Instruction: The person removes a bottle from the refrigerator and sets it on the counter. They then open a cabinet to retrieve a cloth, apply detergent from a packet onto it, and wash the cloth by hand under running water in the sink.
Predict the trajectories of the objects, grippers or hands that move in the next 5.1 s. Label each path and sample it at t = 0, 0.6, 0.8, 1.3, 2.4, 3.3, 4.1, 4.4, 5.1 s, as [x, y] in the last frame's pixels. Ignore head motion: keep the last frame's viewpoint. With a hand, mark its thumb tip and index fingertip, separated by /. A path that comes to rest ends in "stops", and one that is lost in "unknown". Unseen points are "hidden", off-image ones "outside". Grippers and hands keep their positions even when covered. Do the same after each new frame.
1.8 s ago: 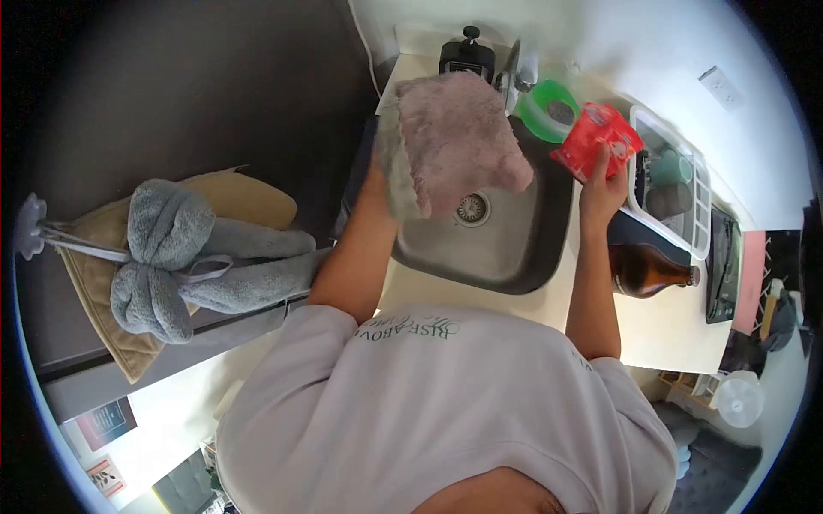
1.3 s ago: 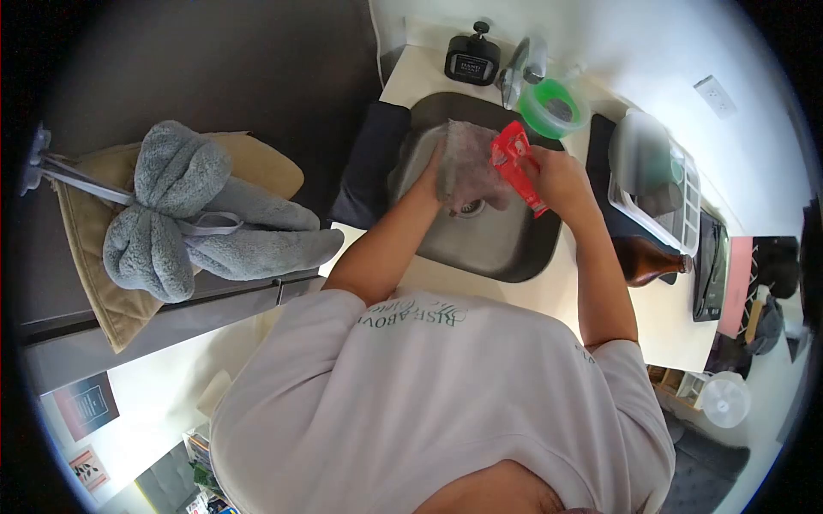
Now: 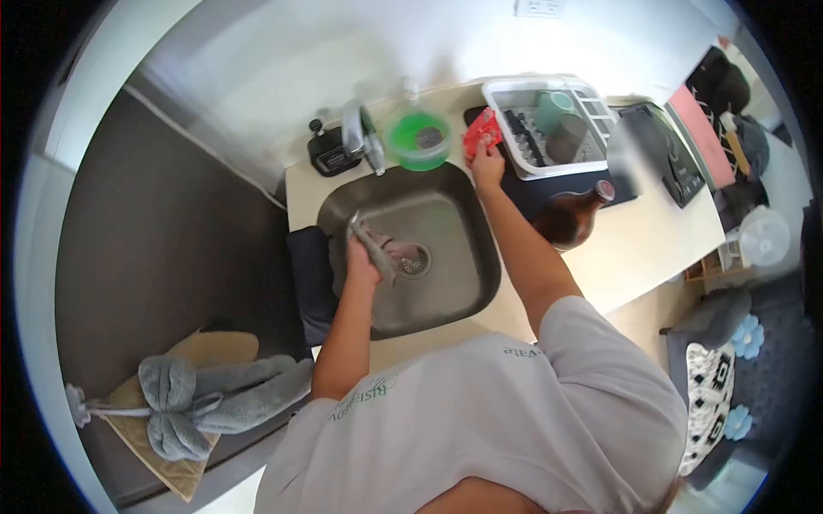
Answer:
pink and grey cloth: [382, 249] [387, 247] [394, 240] [389, 257] [388, 254] [385, 249] [406, 265] [407, 259] [386, 243]
left hand: [360, 222]/[374, 229] [371, 227]/[384, 226] [373, 237]/[391, 236] [394, 236]/[405, 236] [381, 241]/[391, 242] [395, 237]/[404, 239] [393, 241]/[405, 245] [387, 238]/[407, 241] [364, 223]/[375, 224]
right hand: [480, 139]/[474, 143] [403, 240]/[406, 241] [405, 220]/[397, 227] [372, 261]/[382, 262] [382, 235]/[385, 236] [369, 249]/[382, 248] [383, 240]/[394, 244] [389, 231]/[401, 237] [368, 188]/[366, 195]

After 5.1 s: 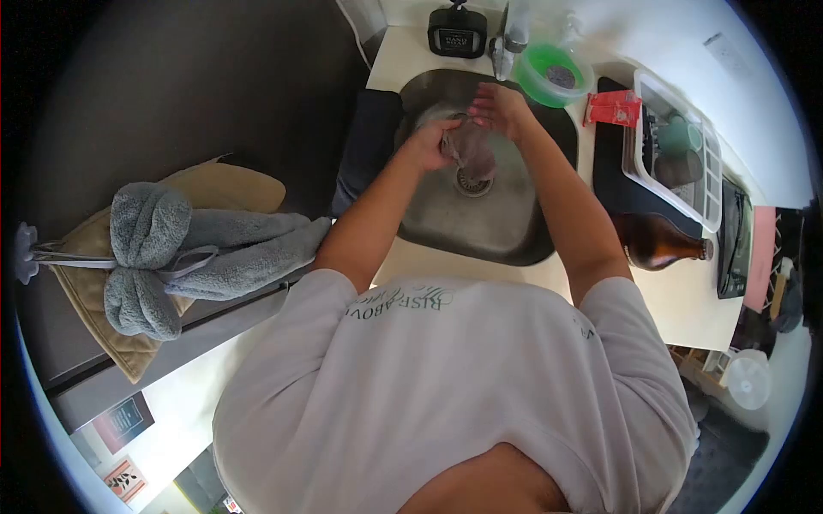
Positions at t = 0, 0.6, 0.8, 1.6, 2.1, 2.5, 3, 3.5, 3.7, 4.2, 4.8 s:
pink and grey cloth: [471, 149] [504, 135] [511, 142] [494, 123] [471, 139] [486, 142] [490, 143] [479, 134] [488, 134] [479, 133] [501, 133]
left hand: [459, 117]/[468, 123] [497, 108]/[501, 111] [503, 104]/[505, 109] [504, 94]/[500, 99] [470, 115]/[483, 125] [476, 114]/[490, 124] [486, 120]/[497, 128] [483, 124]/[483, 126] [477, 110]/[490, 118] [480, 110]/[493, 117] [492, 133]/[491, 123]
right hand: [484, 86]/[476, 91] [501, 67]/[491, 68] [504, 66]/[492, 65] [516, 95]/[484, 99] [471, 121]/[471, 118] [494, 129]/[495, 126] [496, 115]/[500, 117] [488, 116]/[491, 115] [499, 113]/[497, 112] [482, 113]/[490, 115] [495, 104]/[497, 106]

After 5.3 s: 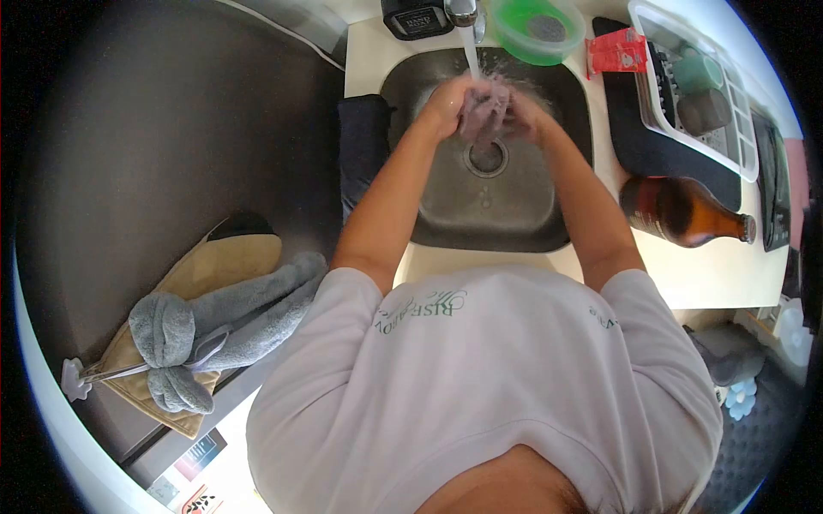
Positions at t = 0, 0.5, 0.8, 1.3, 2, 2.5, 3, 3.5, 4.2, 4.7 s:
pink and grey cloth: [485, 111] [469, 117] [483, 131] [484, 132] [485, 132] [474, 121] [480, 127] [458, 117] [456, 110] [485, 119]
left hand: [478, 82]/[489, 87] [457, 97]/[471, 99] [474, 99]/[489, 100] [479, 106]/[493, 109] [478, 100]/[490, 108] [453, 93]/[475, 98] [469, 102]/[480, 108] [465, 100]/[485, 107] [464, 93]/[478, 96] [468, 111]/[470, 112]
right hand: [499, 84]/[488, 97] [459, 106]/[463, 101] [486, 99]/[493, 94] [463, 106]/[472, 102] [483, 91]/[488, 88] [453, 105]/[455, 95] [484, 98]/[490, 116] [451, 120]/[461, 115] [450, 108]/[459, 97] [501, 79]/[509, 85]

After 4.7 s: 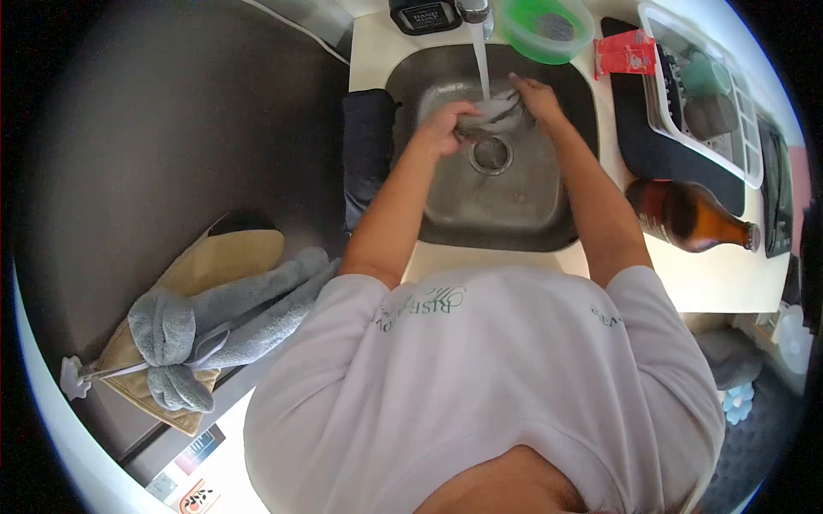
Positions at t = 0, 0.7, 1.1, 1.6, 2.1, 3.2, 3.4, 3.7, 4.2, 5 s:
pink and grey cloth: [491, 117] [466, 132] [483, 110] [475, 114] [492, 108] [462, 109] [479, 121] [479, 115] [484, 121] [477, 107]
left hand: [474, 108]/[476, 109] [473, 112]/[471, 114] [468, 94]/[476, 83] [461, 102]/[474, 101] [475, 81]/[485, 82] [462, 91]/[481, 90] [474, 85]/[491, 92] [464, 102]/[467, 104] [486, 95]/[491, 99] [463, 84]/[479, 88]
right hand: [508, 77]/[515, 83] [467, 81]/[465, 85] [497, 81]/[473, 95] [468, 105]/[473, 96] [500, 85]/[496, 92] [450, 115]/[460, 107] [470, 89]/[482, 90] [477, 88]/[480, 89] [474, 74]/[475, 71] [493, 127]/[484, 122]

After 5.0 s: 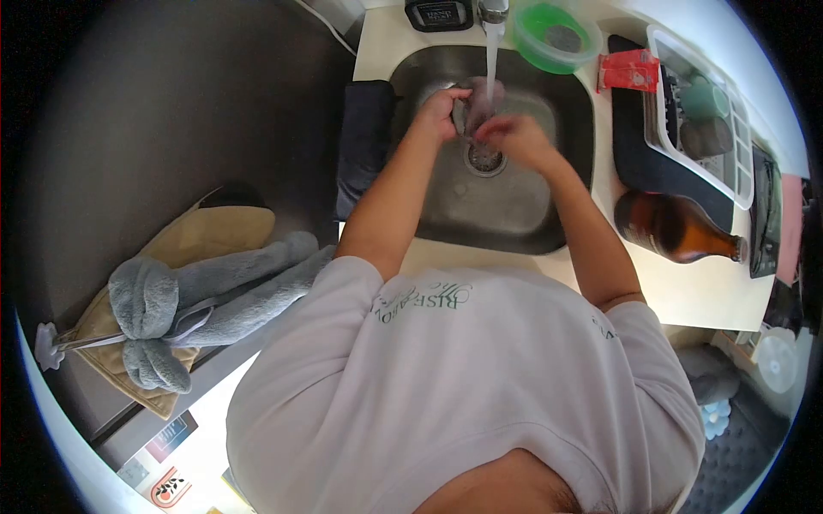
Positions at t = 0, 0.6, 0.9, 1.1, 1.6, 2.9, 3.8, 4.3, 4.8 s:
pink and grey cloth: [478, 108] [480, 118] [479, 123] [470, 112] [499, 110] [512, 119] [471, 146] [464, 162] [454, 196]
left hand: [467, 84]/[483, 89] [457, 82]/[475, 90] [476, 99]/[495, 106] [468, 90]/[487, 91] [469, 83]/[486, 93] [518, 88]/[509, 88] [466, 110]/[473, 115] [483, 128]/[484, 135] [464, 150]/[466, 164]
right hand: [493, 128]/[484, 122] [510, 103]/[487, 112] [481, 101]/[480, 103] [457, 117]/[466, 115] [514, 89]/[507, 90] [502, 56]/[487, 68] [478, 112]/[452, 124] [448, 176]/[456, 180] [447, 214]/[450, 209]

